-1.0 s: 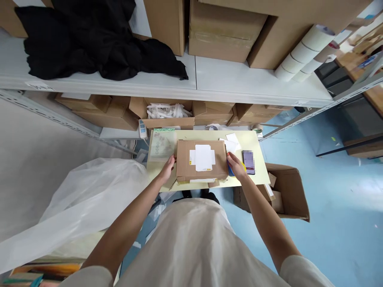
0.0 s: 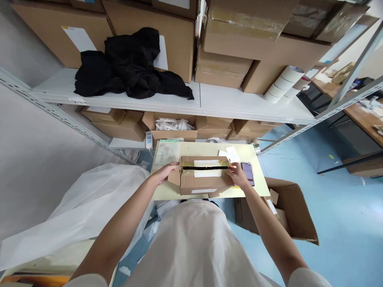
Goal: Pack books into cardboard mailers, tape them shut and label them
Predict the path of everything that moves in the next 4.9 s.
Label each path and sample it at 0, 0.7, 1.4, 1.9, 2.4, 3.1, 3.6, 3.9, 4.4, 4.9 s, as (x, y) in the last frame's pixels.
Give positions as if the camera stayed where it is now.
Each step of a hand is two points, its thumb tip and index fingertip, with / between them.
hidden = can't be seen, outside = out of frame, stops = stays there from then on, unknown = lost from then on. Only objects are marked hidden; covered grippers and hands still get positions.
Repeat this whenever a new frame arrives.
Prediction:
green book in white foam wrap: (168, 152) (168, 152) (168, 152) (168, 152) (168, 152) (169, 152) (168, 153) (167, 150) (175, 137) (211, 158)
left hand: (178, 169)/(181, 165) (177, 170)/(182, 166) (191, 191)/(175, 166) (191, 190)/(174, 164) (196, 185)/(180, 165) (165, 161)/(159, 160) (167, 163)/(163, 161) (164, 160)/(161, 156) (160, 147)/(156, 137) (197, 160)/(200, 152)

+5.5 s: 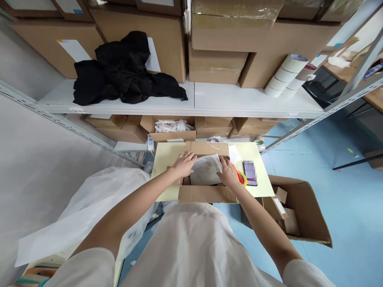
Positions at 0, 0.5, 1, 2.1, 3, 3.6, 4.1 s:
brown cardboard mailer box with white labels: (206, 175) (205, 174) (202, 171) (200, 167) (197, 161) (199, 161) (195, 165)
blue and orange tape dispenser: (241, 179) (241, 179) (241, 179) (241, 179) (241, 179) (236, 173) (239, 158)
left hand: (192, 171)/(198, 160) (168, 176)/(168, 168) (179, 209)/(183, 179) (180, 172)/(173, 164) (186, 165)/(178, 153) (195, 177)/(193, 159) (191, 182)/(189, 165)
right hand: (216, 173)/(219, 158) (231, 174)/(228, 169) unknown

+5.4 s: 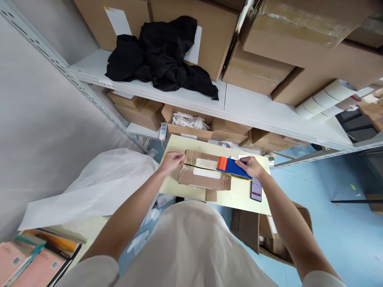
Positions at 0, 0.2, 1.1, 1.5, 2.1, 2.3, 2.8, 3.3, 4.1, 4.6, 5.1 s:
brown cardboard mailer box with white labels: (205, 171) (205, 171) (206, 171) (209, 169) (211, 168) (213, 169) (212, 170) (208, 170) (207, 171) (207, 169) (207, 166)
blue and orange tape dispenser: (233, 167) (232, 169) (232, 169) (248, 172) (244, 175) (245, 176) (249, 179) (247, 181) (240, 185) (244, 188) (244, 188)
left hand: (188, 157)/(185, 161) (174, 158)/(171, 162) (192, 186)/(202, 155) (192, 185)/(203, 156) (218, 192)/(223, 164) (230, 193)/(237, 166) (229, 192)/(235, 176) (230, 194)/(231, 183) (189, 184)/(183, 170) (188, 177)/(186, 171) (190, 154)/(188, 159)
right hand: (233, 162)/(240, 170) (234, 163)/(240, 171) (232, 162)/(239, 172) (247, 167)/(253, 175) (243, 171)/(246, 178) (244, 171)/(246, 178) (246, 174)/(250, 179) (243, 175)/(247, 180) (236, 191)/(238, 187) (226, 184)/(224, 176) (228, 165)/(224, 167)

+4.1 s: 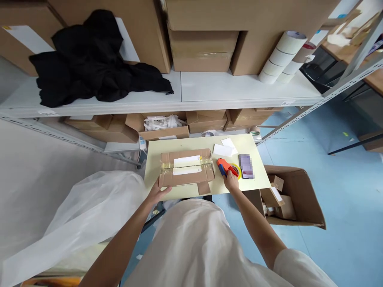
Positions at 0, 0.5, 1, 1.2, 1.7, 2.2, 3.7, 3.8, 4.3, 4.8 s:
brown cardboard mailer box with white labels: (187, 167) (187, 165) (187, 162) (186, 163) (183, 161) (188, 158) (203, 159) (202, 160) (203, 161) (193, 161)
blue and orange tape dispenser: (228, 169) (227, 173) (227, 173) (227, 173) (227, 169) (229, 170) (224, 187) (222, 188) (217, 189) (215, 182)
left hand: (171, 186)/(166, 173) (170, 179)/(169, 174) (165, 157)/(167, 161) (166, 159)/(169, 163) (167, 158)/(158, 148) (205, 161)/(207, 146) (208, 159)/(205, 157) (207, 160)/(204, 158) (213, 168)/(217, 162) (198, 164)/(202, 159)
right hand: (226, 176)/(227, 171) (209, 174)/(208, 166) (207, 155)/(206, 158) (206, 156)/(205, 158) (214, 162)/(215, 159) (221, 176)/(225, 174) (222, 181)/(217, 187) (220, 182)/(215, 187) (216, 183)/(210, 187) (215, 177)/(210, 178)

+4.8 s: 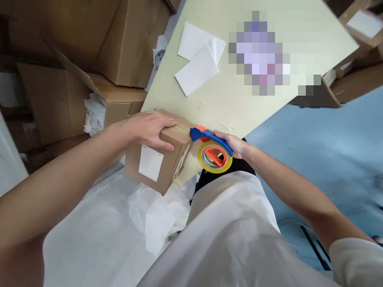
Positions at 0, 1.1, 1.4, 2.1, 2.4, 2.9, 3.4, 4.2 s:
brown cardboard mailer box with white labels: (157, 154) (152, 155) (151, 148) (157, 150) (154, 146) (142, 152) (142, 152) (147, 148)
blue and orange tape dispenser: (213, 150) (205, 133) (182, 111) (232, 148) (219, 148) (189, 114) (214, 164) (169, 103)
left hand: (171, 144)/(176, 123) (171, 134)/(150, 96) (157, 125)/(124, 94) (163, 127)/(155, 112) (153, 124)/(142, 111) (173, 150)/(148, 117) (174, 149)/(147, 117) (150, 132)/(119, 106)
right hand: (213, 132)/(206, 139) (214, 139)/(196, 111) (194, 111)/(172, 99) (239, 158)/(218, 131) (224, 161)/(218, 129) (196, 122)/(179, 98) (222, 176)/(211, 148) (178, 110)/(162, 90)

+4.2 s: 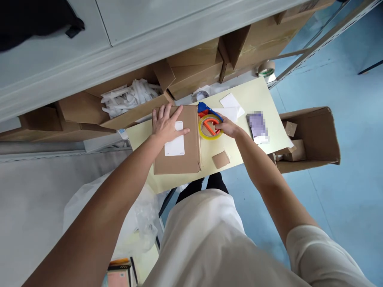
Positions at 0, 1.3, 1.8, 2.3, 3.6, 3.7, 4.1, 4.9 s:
brown cardboard mailer box with white labels: (176, 140) (171, 136) (169, 135) (171, 136) (172, 138) (172, 138) (178, 149) (183, 150)
blue and orange tape dispenser: (209, 122) (217, 140) (212, 130) (228, 144) (237, 146) (234, 145) (230, 68) outside
left hand: (188, 131)/(181, 106) (168, 130)/(147, 118) (205, 139)/(197, 112) (206, 142)/(201, 120) (149, 136)/(136, 130) (150, 139)/(139, 133) (157, 155)/(145, 149) (162, 166)/(152, 159)
right hand: (214, 129)/(208, 114) (219, 148)/(220, 129) (218, 137)/(213, 119) (231, 140)/(217, 136) (257, 151)/(240, 134) (255, 157)/(241, 136) (258, 119)/(251, 58) (206, 65)/(201, 2)

